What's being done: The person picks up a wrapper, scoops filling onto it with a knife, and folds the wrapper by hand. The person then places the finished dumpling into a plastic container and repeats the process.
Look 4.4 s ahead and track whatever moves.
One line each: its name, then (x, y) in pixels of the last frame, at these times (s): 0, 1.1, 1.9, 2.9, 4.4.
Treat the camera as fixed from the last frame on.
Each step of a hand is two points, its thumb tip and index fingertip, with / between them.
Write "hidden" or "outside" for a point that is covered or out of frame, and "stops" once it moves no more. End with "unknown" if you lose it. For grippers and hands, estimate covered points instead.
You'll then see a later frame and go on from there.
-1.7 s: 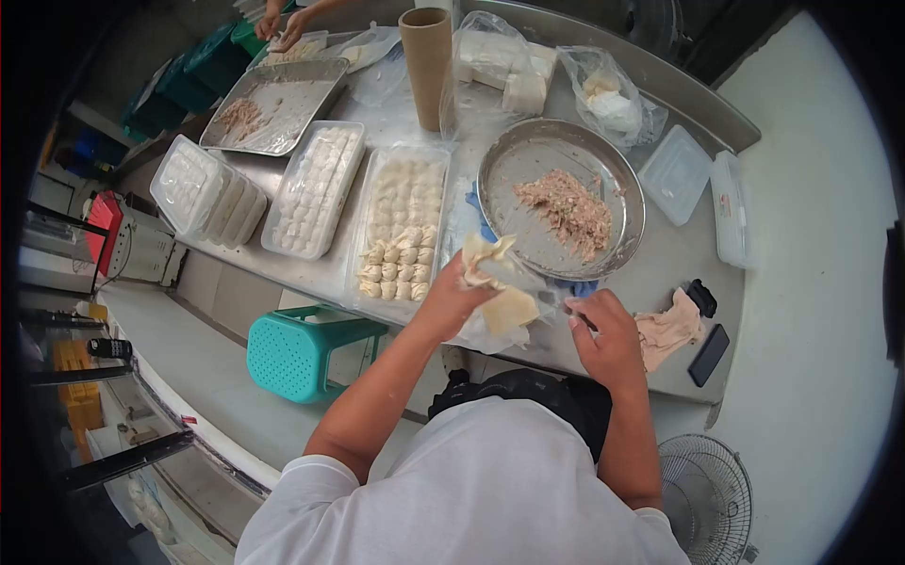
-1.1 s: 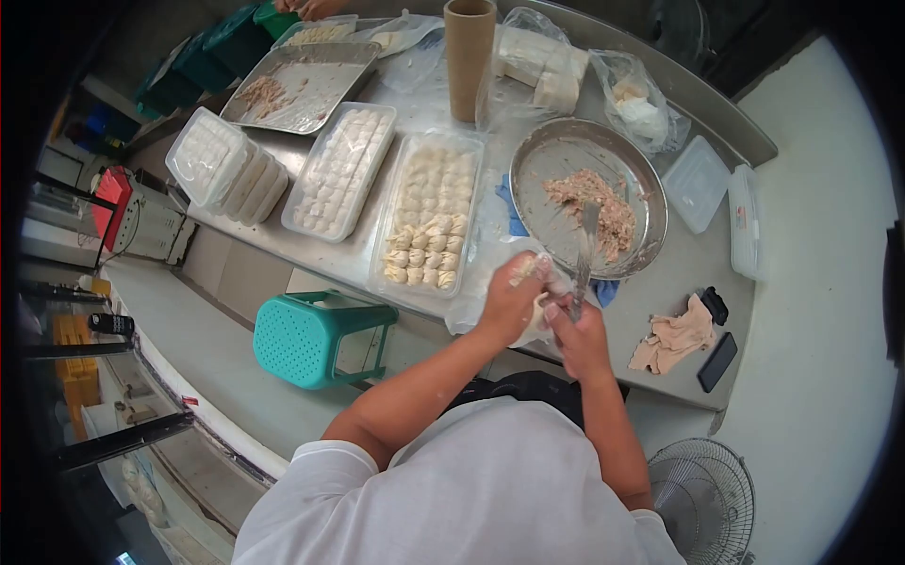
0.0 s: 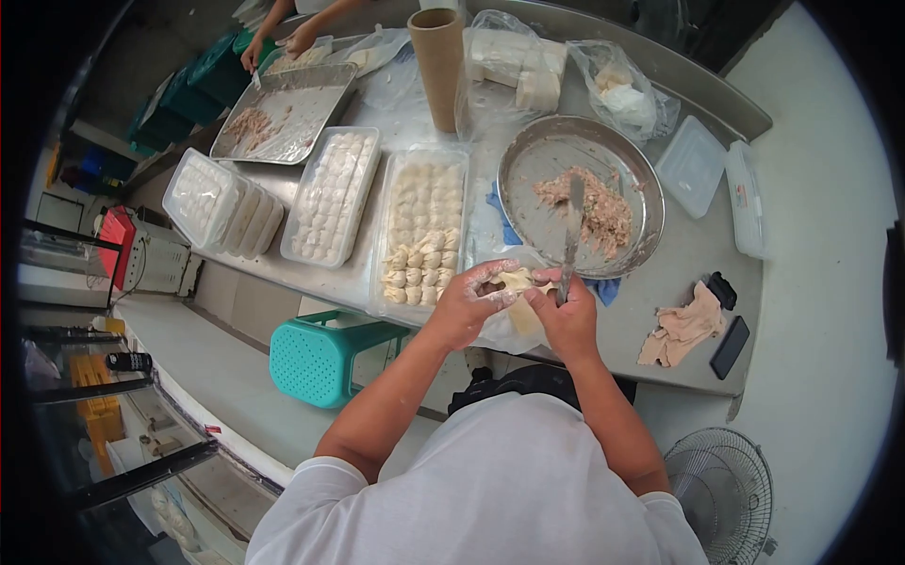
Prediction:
metal knife: (571, 240) (597, 274) (637, 283) (601, 265) (586, 285)
crumpled dumpling wrapper: (518, 281) (569, 224) (588, 245) (634, 304) (634, 304)
left hand: (510, 289)/(515, 263) (569, 220)/(570, 207) (597, 256)/(594, 234) (549, 317)/(552, 299) (557, 318)/(552, 300)
right hand: (526, 291)/(536, 274) (616, 320)/(613, 303) (647, 309)/(644, 300) (634, 274)/(626, 268) (580, 307)/(586, 302)

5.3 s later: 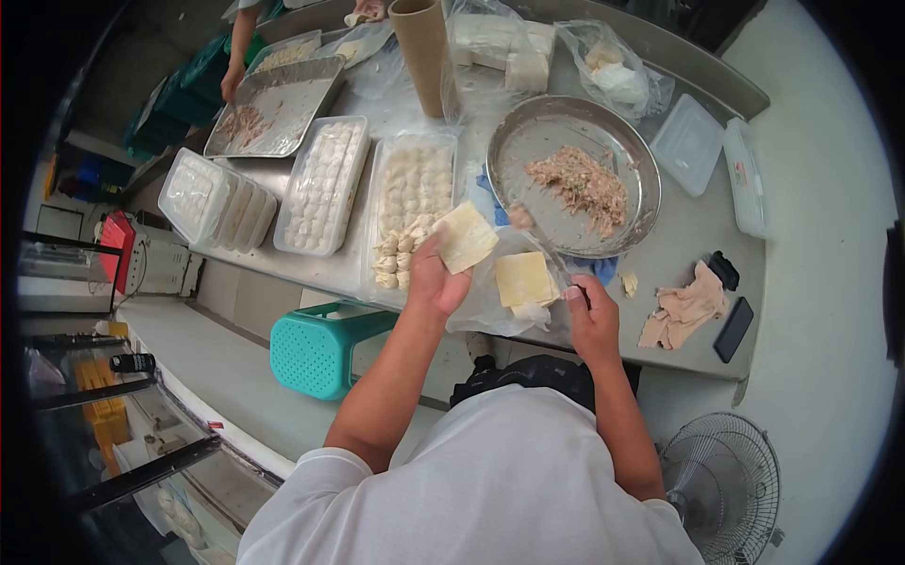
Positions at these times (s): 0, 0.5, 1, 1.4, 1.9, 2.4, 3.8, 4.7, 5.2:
metal knife: (552, 258) (533, 249) (539, 246) (546, 238) (612, 201) (537, 241) (546, 225) (633, 245) (621, 230)
yellow dumpling wrapper: (464, 236) (473, 230) (479, 221) (484, 222) (488, 214) (493, 217) (496, 273) (407, 228) hidden
left hand: (430, 220)/(451, 204) (448, 209)/(469, 199) (454, 198)/(476, 189) (458, 198)/(479, 190) (462, 193)/(484, 185) (470, 195)/(495, 189) (498, 277)/(504, 255) (390, 234)/(411, 214) (551, 296)/(554, 274)
right hand: (569, 285)/(569, 277) (577, 289)/(570, 270) (582, 278)/(573, 261) (593, 272)/(587, 254) (640, 218)/(635, 206) (577, 274)/(566, 256) (512, 260)/(515, 250) (631, 287)/(626, 280) (645, 252)/(639, 243)

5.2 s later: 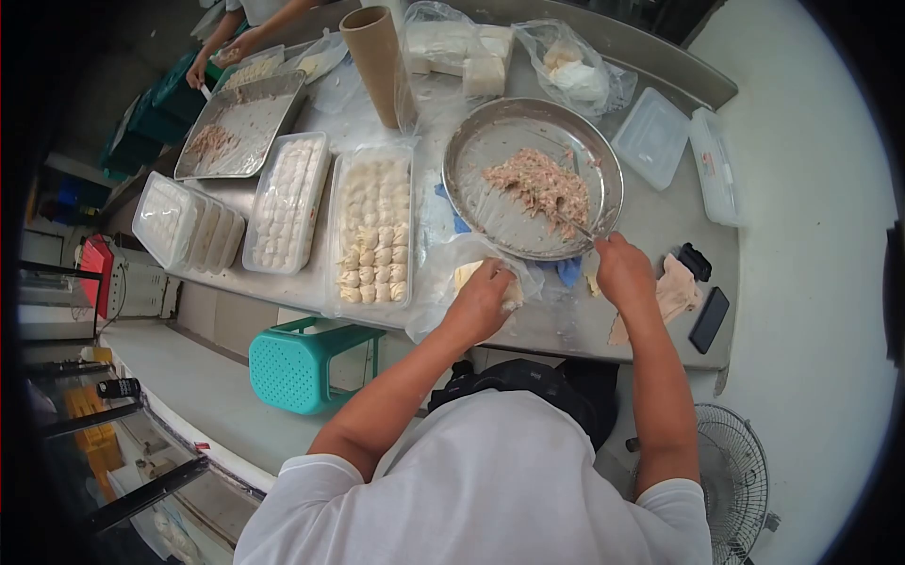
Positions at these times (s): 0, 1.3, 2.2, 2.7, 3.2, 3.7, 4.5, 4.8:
metal knife: (581, 230) (583, 251) (542, 249) (515, 261) (525, 238) (527, 236) (500, 261) (533, 245)
yellow dumpling wrapper: hidden (487, 277) (442, 265) (453, 251) (446, 253) (453, 250) (456, 250) (438, 251)
left hand: (512, 301)/(514, 279) (480, 269)/(481, 265) (423, 247)/(440, 239) (435, 232)/(454, 224) (423, 233)/(442, 225) (431, 227)/(455, 220) (428, 230)/(452, 222) (410, 233)/(429, 225)
right hand: (607, 251)/(601, 242) (627, 248)/(617, 244) (578, 251)/(570, 245) (568, 273)/(555, 263) (563, 245)/(555, 242) (564, 250)/(556, 242) (552, 281)/(544, 269) (576, 262)/(571, 253)

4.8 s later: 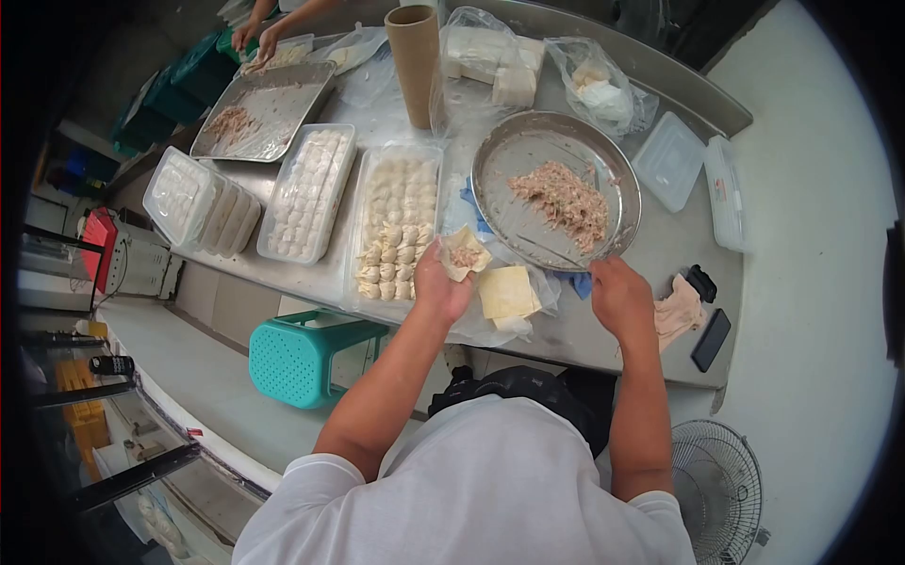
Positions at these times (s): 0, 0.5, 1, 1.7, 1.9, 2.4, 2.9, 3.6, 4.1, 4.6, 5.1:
metal knife: (557, 256) (507, 271) (521, 284) (541, 229) (515, 235) (551, 253) (609, 245) (579, 261) (569, 256) (579, 248) (520, 272)
yellow dumpling wrapper: (462, 254) (471, 251) (482, 257) (487, 276) (472, 288) (375, 236) (403, 238) hidden hidden hidden hidden
yellow dumpling wrapper: hidden hidden hidden hidden hidden hidden hidden hidden hidden (506, 282) (482, 254)
left hand: (437, 233)/(456, 227) (441, 227)/(466, 222) (492, 272)/(483, 233) (487, 265)/(489, 243) (462, 296)/(468, 276) (367, 242)/(381, 218) (410, 256)/(409, 226) (509, 312)/(520, 295) (516, 307)/(522, 292) (503, 275)/(506, 271) (461, 230)/(492, 224)
right hand: (598, 275)/(593, 266) (558, 298)/(548, 283) (567, 309)/(557, 292) (503, 270)/(498, 267) (487, 282)/(480, 278) (529, 298)/(524, 294) (605, 273)/(608, 254) (612, 274)/(601, 266) (601, 263)/(592, 256) (602, 266)/(597, 253) (564, 302)/(557, 286)

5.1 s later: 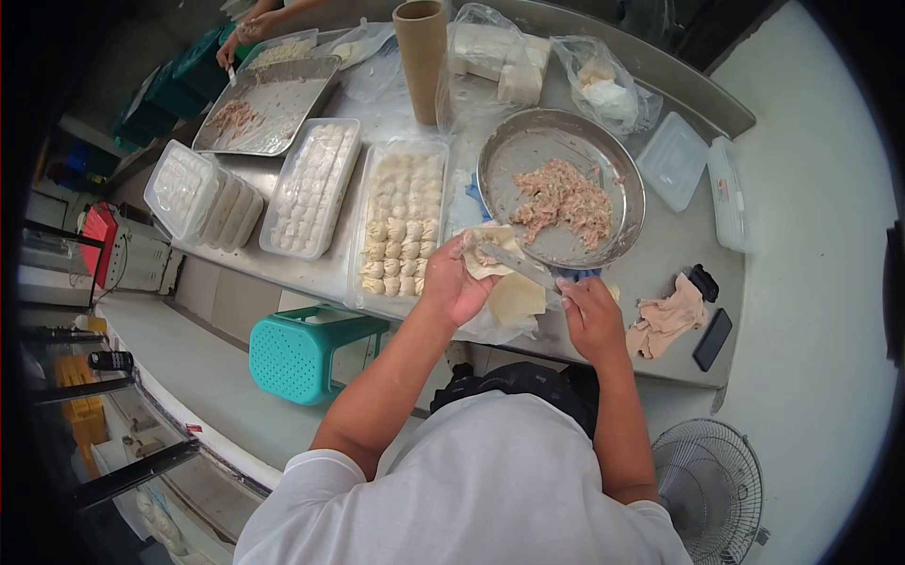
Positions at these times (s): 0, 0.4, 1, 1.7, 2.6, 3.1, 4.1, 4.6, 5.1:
metal knife: (526, 268) (517, 274) (531, 288) (573, 251) (574, 231) (563, 256) (532, 265) (543, 272) (551, 266)
yellow dumpling wrapper: (489, 250) (485, 252) (483, 271) (511, 292) hidden hidden hidden hidden hidden
yellow dumpling wrapper: hidden hidden hidden hidden hidden (531, 275) (487, 238) (487, 239) (484, 253)
left hand: (468, 226)/(499, 220) (463, 231)/(487, 225) (491, 279)/(488, 259) (511, 291)/(521, 270) (476, 245)/(484, 222) (528, 279)/(530, 270) (475, 223)/(492, 213) (460, 223)/(481, 211) (501, 254)/(493, 247)
right hand: (570, 299)/(564, 283) (565, 305)/(558, 288) (585, 306)/(575, 291) (531, 277)/(525, 273) (592, 253)/(586, 241) (592, 265)/(586, 260) (577, 293)/(572, 280) (588, 295)/(582, 282) (590, 297)/(595, 292)

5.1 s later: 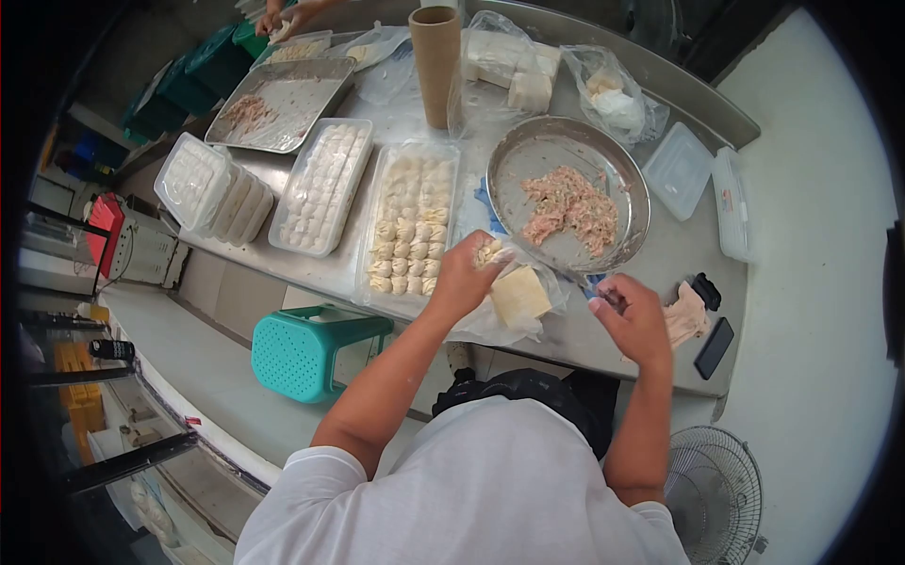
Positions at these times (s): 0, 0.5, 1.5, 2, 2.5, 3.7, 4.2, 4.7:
metal knife: (557, 268) (583, 235) (583, 238) (574, 243) (573, 253) (555, 263) (499, 272) (509, 274)
yellow dumpling wrapper: (492, 254) (521, 286) hidden hidden hidden hidden hidden hidden
yellow dumpling wrapper: hidden hidden hidden hidden hidden (532, 288) (462, 248) (463, 242)
left hand: (509, 256)/(501, 249) (524, 286)/(535, 264) (478, 255)/(489, 228) (536, 313)/(535, 294) (536, 310)/(535, 293) (529, 291)/(526, 276) (440, 228)/(462, 222) (443, 228)/(465, 217)
right hand: (595, 300)/(600, 295) (545, 271)/(545, 271) (604, 266)/(597, 250) (603, 261)/(593, 253) (605, 265)/(598, 262) (556, 292)/(556, 279) (545, 305)/(535, 288) (555, 306)/(549, 288)

